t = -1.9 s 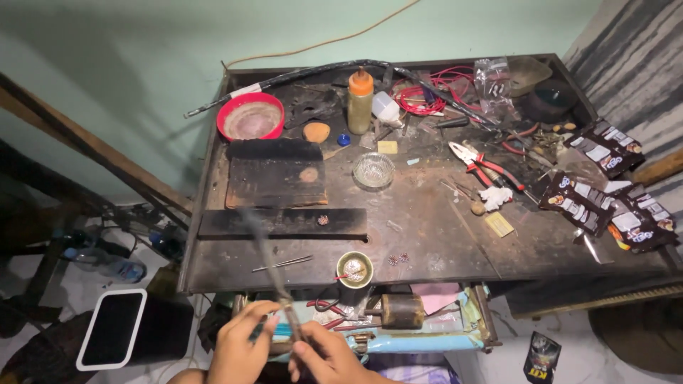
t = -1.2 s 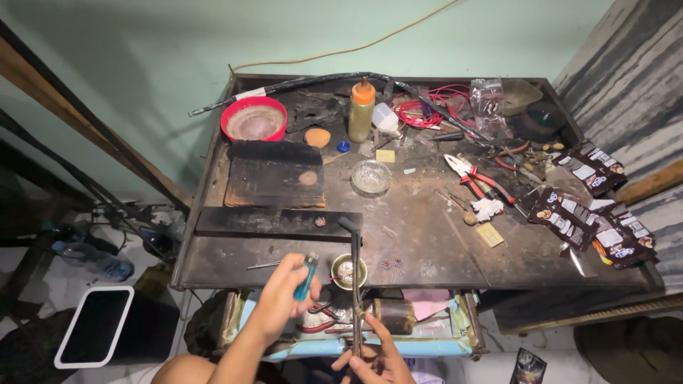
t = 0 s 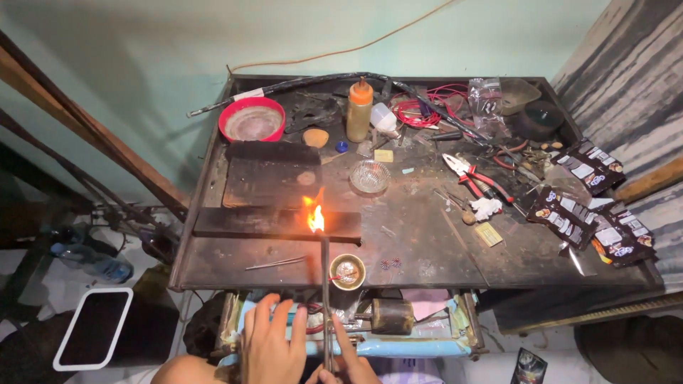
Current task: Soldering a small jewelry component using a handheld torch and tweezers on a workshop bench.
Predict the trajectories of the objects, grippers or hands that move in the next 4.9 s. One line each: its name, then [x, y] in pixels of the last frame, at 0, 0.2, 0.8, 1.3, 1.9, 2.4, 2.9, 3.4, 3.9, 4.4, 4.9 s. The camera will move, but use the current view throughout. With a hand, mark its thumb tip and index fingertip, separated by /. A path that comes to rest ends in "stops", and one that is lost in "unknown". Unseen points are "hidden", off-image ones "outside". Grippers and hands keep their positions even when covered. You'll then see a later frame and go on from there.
metal gas torch: [326, 299] [313, 290] [296, 290] [291, 282] [303, 280] [310, 284] [302, 288] [300, 292] [297, 291] stops
left hand: [305, 315]/[295, 305] [316, 332]/[313, 324] [294, 336]/[287, 312] [291, 326]/[285, 305] [297, 325]/[296, 302] [304, 329]/[299, 312] [297, 334]/[290, 313] [295, 333]/[289, 314] [293, 330]/[287, 312] stops
right hand: [320, 372]/[335, 316] [317, 360]/[318, 314] [357, 300]/[348, 289] [416, 220]/[404, 221] [424, 219]/[411, 221] stops

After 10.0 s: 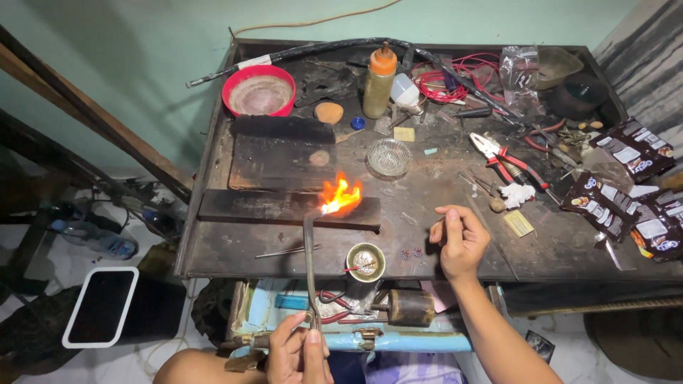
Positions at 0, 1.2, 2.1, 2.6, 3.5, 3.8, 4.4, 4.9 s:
left hand: [314, 332]/[305, 313] [311, 333]/[300, 315] [309, 345]/[297, 326] [317, 338]/[307, 320] [317, 328]/[310, 308] [311, 329]/[302, 312] stops

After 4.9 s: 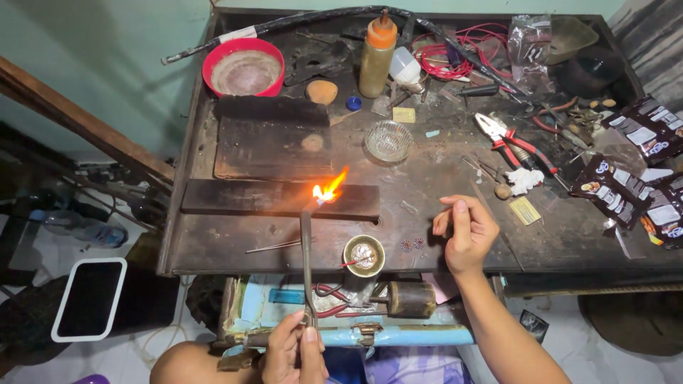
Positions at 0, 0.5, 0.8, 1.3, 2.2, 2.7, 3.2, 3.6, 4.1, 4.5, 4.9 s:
metal gas torch: [307, 279] [307, 280] [308, 280] [307, 278] [305, 277] [278, 274] [313, 274] [348, 265] [348, 266] [333, 263] [300, 267]
left hand: [311, 332]/[301, 312] [311, 334]/[301, 314] [311, 333]/[301, 314] [310, 330]/[301, 310] [306, 328]/[298, 309] [280, 321]/[269, 298] [310, 323]/[306, 307] [334, 323]/[348, 305] [333, 323]/[349, 303] [325, 320]/[327, 304] [299, 321]/[292, 297]

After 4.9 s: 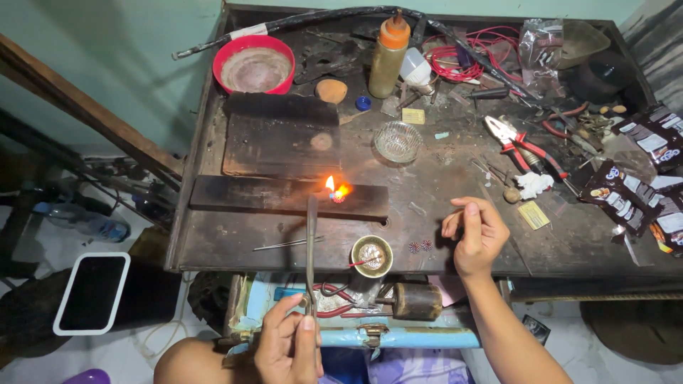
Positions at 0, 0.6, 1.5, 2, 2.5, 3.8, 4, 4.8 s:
metal gas torch: [309, 267] [319, 268] [358, 262] [294, 247] [296, 249] [329, 261] [312, 252] [314, 246]
left hand: [308, 320]/[301, 296] [315, 321]/[311, 298] [342, 321]/[353, 299] [282, 296]/[282, 268] [286, 298]/[285, 270] [322, 310]/[325, 285] [304, 300]/[304, 274] [305, 296]/[303, 270]

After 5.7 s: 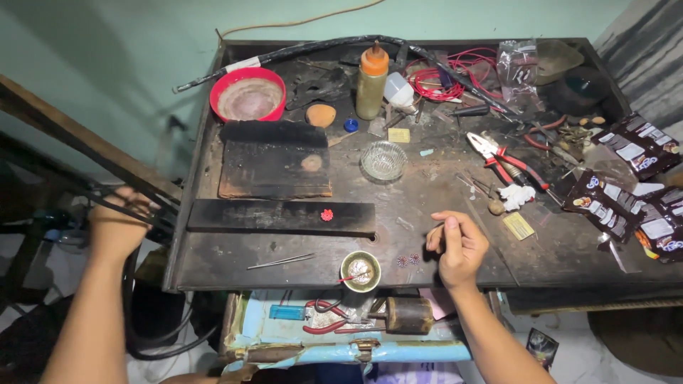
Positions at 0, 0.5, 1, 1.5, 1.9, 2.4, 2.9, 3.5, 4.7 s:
metal gas torch: [137, 203] [154, 222] hidden hidden hidden hidden hidden hidden hidden
metal tweezers: [282, 261] [282, 261] [284, 262] [280, 211] [290, 215] [300, 216] [301, 221] stops
blue-lined workbench drawer: [361, 329] [361, 329] [361, 329] [361, 329] [363, 331] [366, 335] [369, 339] [369, 333] [369, 333]
left hand: [144, 204]/[140, 195] [152, 219]/[150, 216] [279, 273]/[278, 262] [277, 223]/[278, 212] [282, 224]/[286, 216] [297, 223]/[297, 219] [294, 228]/[296, 223] stops
right hand: [451, 218]/[434, 217] [450, 217]/[433, 218] [450, 220]/[433, 220] [431, 251]/[420, 252] [330, 369]/[351, 343] unknown

